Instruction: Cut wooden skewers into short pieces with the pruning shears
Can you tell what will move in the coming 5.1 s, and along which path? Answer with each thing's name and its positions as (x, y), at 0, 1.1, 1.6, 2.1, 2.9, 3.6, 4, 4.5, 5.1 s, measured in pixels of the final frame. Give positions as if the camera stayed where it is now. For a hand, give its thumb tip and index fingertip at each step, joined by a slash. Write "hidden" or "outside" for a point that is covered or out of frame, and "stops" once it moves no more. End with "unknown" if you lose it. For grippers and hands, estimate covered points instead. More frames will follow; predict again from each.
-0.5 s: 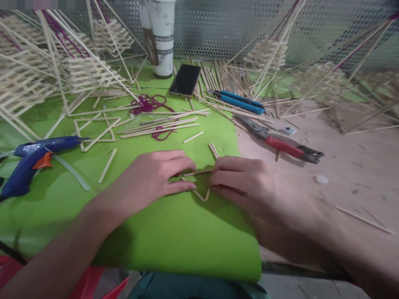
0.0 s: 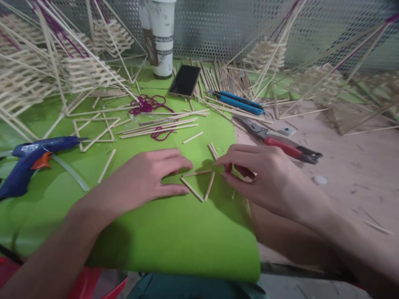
left hand: (189, 189)/(191, 171) (188, 182)/(193, 173) (187, 182)/(192, 173) (187, 182)/(193, 173) (187, 181)/(194, 175) (187, 181)/(194, 175) (188, 181)/(194, 176) (186, 180)/(193, 175) (146, 147)/(151, 145)
right hand: (224, 170)/(215, 172) (219, 171)/(212, 174) (218, 171)/(211, 175) (219, 172)/(212, 176) (218, 172)/(211, 172) (218, 171)/(210, 173) (218, 171)/(210, 173) (218, 171)/(211, 173) (231, 159)/(219, 155)

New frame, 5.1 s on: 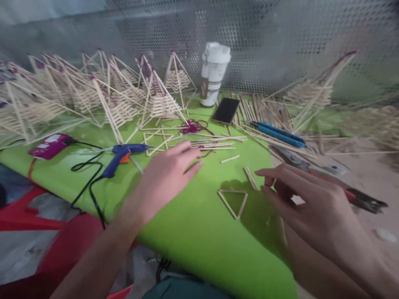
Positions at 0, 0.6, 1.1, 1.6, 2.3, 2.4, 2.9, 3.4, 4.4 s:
blue hot glue gun: (122, 154) (109, 151) (209, 169) (248, 195) (248, 214) (246, 212) (247, 213) (249, 216) (333, 219)
left hand: (199, 162)/(199, 160) (104, 165)/(101, 168) (195, 216)/(185, 195) unknown
right hand: (270, 185)/(258, 179) (243, 217)/(232, 220) (166, 199)/(183, 179) (274, 241)/(262, 210) (267, 237)/(257, 210) (265, 234)/(256, 207) (264, 233)/(253, 209) (264, 240)/(256, 212) (310, 234)/(316, 248)

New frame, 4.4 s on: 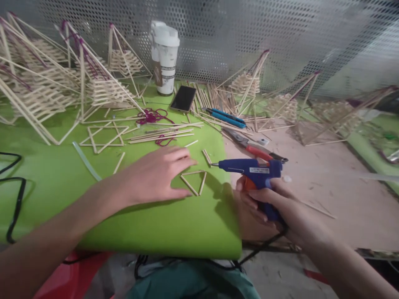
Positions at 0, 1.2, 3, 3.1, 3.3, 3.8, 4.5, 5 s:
blue hot glue gun: (259, 175) (238, 158) (11, 169) (19, 168) stops
bunch of short wooden sticks: (207, 158) (207, 158) (207, 158) (207, 158) (207, 158) (207, 158) (208, 168) (205, 167)
left hand: (192, 191)/(197, 168) (205, 199)/(209, 193) outside outside outside (182, 202)/(190, 175) (186, 180)/(194, 182) (197, 184)/(201, 175)
right hand: (245, 189)/(250, 198) (236, 168)/(221, 171) (155, 294)/(150, 249) (172, 269)/(164, 237) (187, 246)/(181, 235) (215, 161)/(216, 161) (224, 174)/(222, 178) (217, 173)/(220, 175)

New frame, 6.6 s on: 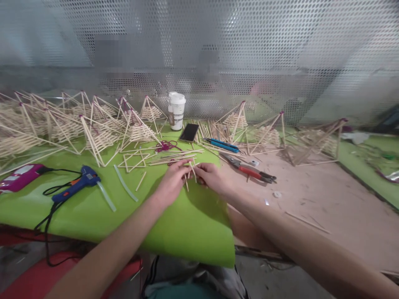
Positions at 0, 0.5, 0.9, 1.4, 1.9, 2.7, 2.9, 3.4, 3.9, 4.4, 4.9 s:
bunch of short wooden sticks: (191, 173) (177, 192) (177, 190) hidden hidden hidden hidden (182, 171) (180, 175) (177, 172) (182, 172)
left hand: (193, 168)/(195, 161) (180, 159)/(184, 160) (173, 153)/(175, 156) (152, 148)/(156, 150) (181, 157)/(185, 161) (192, 159)/(190, 163) (190, 158)/(188, 162) (183, 155)/(185, 160) (181, 156)/(186, 158) (177, 154)/(182, 155) (184, 161)/(186, 159)
right hand: (193, 168)/(195, 176) (196, 168)/(195, 171) (198, 164)/(195, 165) (185, 199)/(180, 195) (205, 184)/(200, 186) (184, 176)/(182, 177) (184, 177)/(182, 173) (183, 181)/(184, 172) (184, 181)/(189, 180) (185, 179)/(189, 178) (182, 180)/(187, 175)

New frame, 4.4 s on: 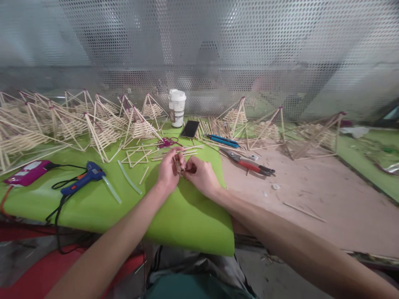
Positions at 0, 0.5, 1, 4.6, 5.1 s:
bunch of short wooden sticks: (179, 166) (183, 166) (181, 166) (187, 158) hidden
left hand: (179, 149)/(183, 150) (185, 156)/(187, 153) (183, 151)/(184, 150) (193, 161)/(194, 148) (198, 172)/(196, 148)

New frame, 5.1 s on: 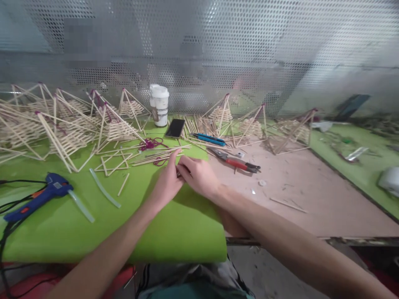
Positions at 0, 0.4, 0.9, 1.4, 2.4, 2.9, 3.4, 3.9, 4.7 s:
left hand: (185, 176)/(182, 149) (181, 177)/(178, 148) (189, 180)/(181, 149) (221, 156)/(221, 160) (221, 187)/(224, 169) (221, 187)/(220, 163) (221, 184)/(221, 155) (218, 184)/(219, 158) (217, 185)/(220, 162)
right hand: (180, 166)/(182, 172) (173, 176)/(175, 178) (181, 172)/(183, 180) (224, 172)/(223, 177) (233, 180)/(226, 179) (227, 178)/(221, 177) (227, 173)/(223, 174) stops

